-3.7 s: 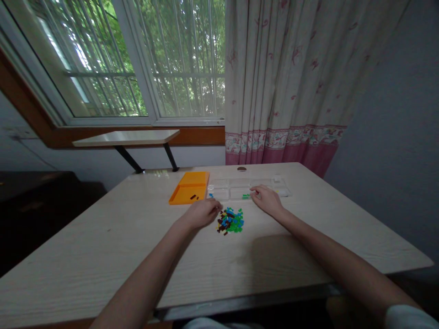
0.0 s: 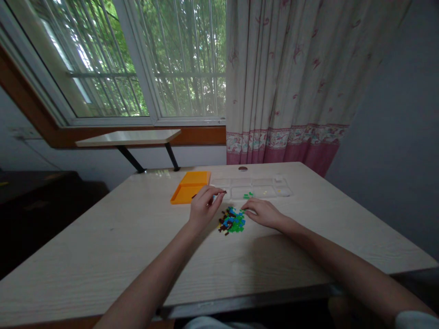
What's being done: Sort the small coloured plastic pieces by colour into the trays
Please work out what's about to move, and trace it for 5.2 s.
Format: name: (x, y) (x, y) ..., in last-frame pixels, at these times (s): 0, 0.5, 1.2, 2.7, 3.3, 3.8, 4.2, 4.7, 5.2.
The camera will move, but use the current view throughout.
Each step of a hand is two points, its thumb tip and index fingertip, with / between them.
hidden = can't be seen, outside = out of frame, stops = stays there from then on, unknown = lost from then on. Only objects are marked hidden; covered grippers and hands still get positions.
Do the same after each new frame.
small dark brown plastic piece: (224, 191) (190, 185) hidden hidden hidden hidden hidden hidden hidden
small green plastic piece: hidden hidden hidden (239, 210) (239, 211) (249, 201) (253, 194) (251, 192) hidden
left hand: (222, 195)/(223, 194) (190, 186)/(189, 188) (214, 197)/(214, 197) (236, 210)/(238, 210) (237, 211)/(239, 211) (223, 205)/(225, 206) (221, 211)/(223, 210) stops
right hand: (247, 212)/(242, 210) (247, 212)/(241, 209) (247, 211)/(245, 211) (240, 213)/(240, 209) (241, 213)/(240, 210) (252, 202)/(250, 200) (257, 197)/(255, 194) stops

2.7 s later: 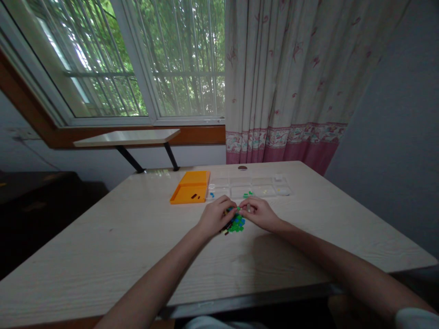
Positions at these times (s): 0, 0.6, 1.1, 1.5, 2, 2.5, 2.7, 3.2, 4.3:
small green plastic piece: (239, 209) (239, 211) (248, 200) (252, 193) (251, 191) hidden hidden hidden hidden
left hand: (236, 210)/(238, 210) (236, 211)/(238, 211) (223, 205)/(225, 206) (221, 210)/(222, 210) (222, 211)/(225, 212) (221, 210)/(222, 213) (222, 207)/(224, 209) (234, 208)/(235, 212) (236, 208)/(238, 208)
right hand: (240, 212)/(239, 209) (241, 213)/(240, 209) (251, 202)/(249, 199) (257, 196)/(255, 193) (256, 193)/(254, 192) (255, 195)/(252, 194) (248, 204)/(245, 204) (242, 212)/(238, 209) (242, 209)/(242, 209)

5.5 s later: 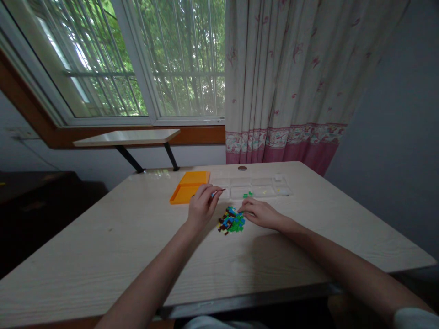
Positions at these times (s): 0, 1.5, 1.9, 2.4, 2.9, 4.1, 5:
small blue plastic piece: hidden (239, 207) (239, 207) (226, 191) (226, 192) (219, 196) (219, 196)
small green plastic piece: hidden hidden hidden hidden hidden (239, 211) (251, 190)
left hand: (219, 193)/(220, 190) (238, 210)/(237, 209) (238, 210)/(239, 207) (223, 196)/(224, 192) (223, 195)/(224, 191) (237, 213)/(235, 217) (222, 207)/(223, 209)
right hand: (246, 214)/(238, 213) (240, 207)/(241, 210) (241, 207)/(241, 210) (240, 217)/(239, 216) (240, 217)/(239, 217) (241, 211)/(240, 210) (256, 194)/(254, 191)

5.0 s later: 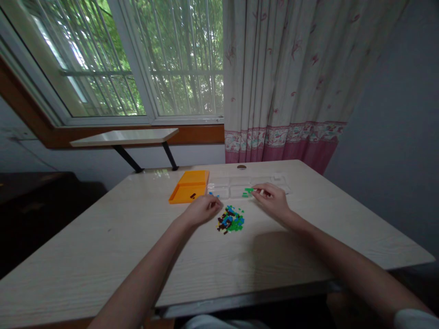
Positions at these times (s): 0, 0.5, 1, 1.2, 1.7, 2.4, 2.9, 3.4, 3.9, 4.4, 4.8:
small dark brown plastic piece: hidden hidden hidden hidden hidden hidden hidden (235, 208) (235, 207) (232, 200) (220, 189)
left hand: (220, 206)/(222, 208) (222, 215)/(227, 215) (222, 217)/(227, 216) (222, 216)/(227, 217) (222, 218)/(227, 217) (225, 215)/(228, 218) (228, 214)/(229, 215) (234, 210)/(235, 213) (235, 209)/(235, 208) (229, 201)/(231, 201) (216, 192)/(218, 190)
right hand: (254, 193)/(252, 190) (259, 189)/(257, 187) (258, 190)/(256, 188) (255, 192)/(253, 189) (253, 193)/(251, 189) (250, 199)/(246, 198) (245, 206)/(241, 206) (239, 212)/(236, 209) (240, 211)/(238, 208) (241, 208)/(239, 204) (246, 212)/(242, 210)

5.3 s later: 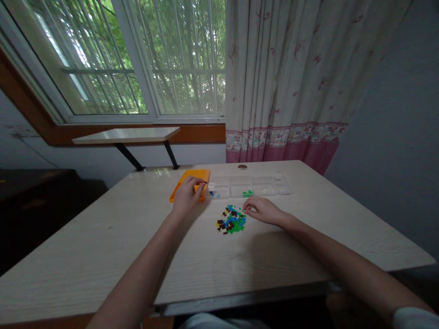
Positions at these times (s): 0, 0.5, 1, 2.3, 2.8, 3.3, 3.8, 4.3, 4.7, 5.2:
small green plastic piece: hidden hidden (239, 212) (255, 189) (253, 188) hidden hidden hidden hidden hidden
left hand: (204, 185)/(204, 185) (209, 194)/(210, 195) (237, 213)/(237, 213) (218, 212)/(218, 215) (220, 214)/(220, 218) (221, 208)/(220, 212) (238, 203)/(235, 206) stops
right hand: (246, 212)/(244, 211) (244, 208)/(244, 209) (240, 210)/(240, 210) (259, 190)/(257, 191) (257, 190)/(255, 190) (253, 190)/(251, 189) (241, 207)/(238, 204) stops

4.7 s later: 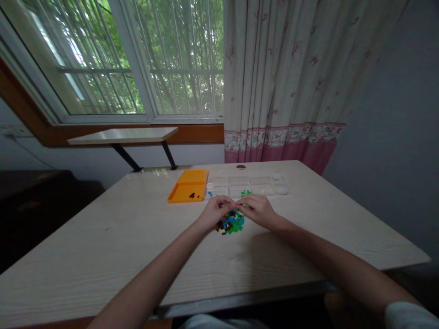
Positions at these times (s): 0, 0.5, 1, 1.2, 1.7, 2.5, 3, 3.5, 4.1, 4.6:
small pale yellow plastic piece: (235, 204) (236, 205) (235, 205) (236, 205) (253, 193) (269, 179) (281, 180) hidden hidden hidden
left hand: (236, 205)/(234, 207) (236, 206)/(235, 208) (236, 206)/(234, 208) (237, 206)/(234, 208) (216, 222)/(218, 221) (218, 224)/(222, 223) (216, 222)/(221, 221) (216, 215)/(217, 218) (238, 205)/(232, 202) (238, 203)/(233, 203)
right hand: (239, 208)/(237, 207) (239, 208)/(238, 207) (239, 208)/(238, 207) (239, 208)/(238, 207) (256, 196)/(254, 195) (272, 182)/(270, 181) (284, 181)/(282, 181) (245, 204)/(243, 205) (239, 209)/(239, 206) (240, 208)/(238, 205)

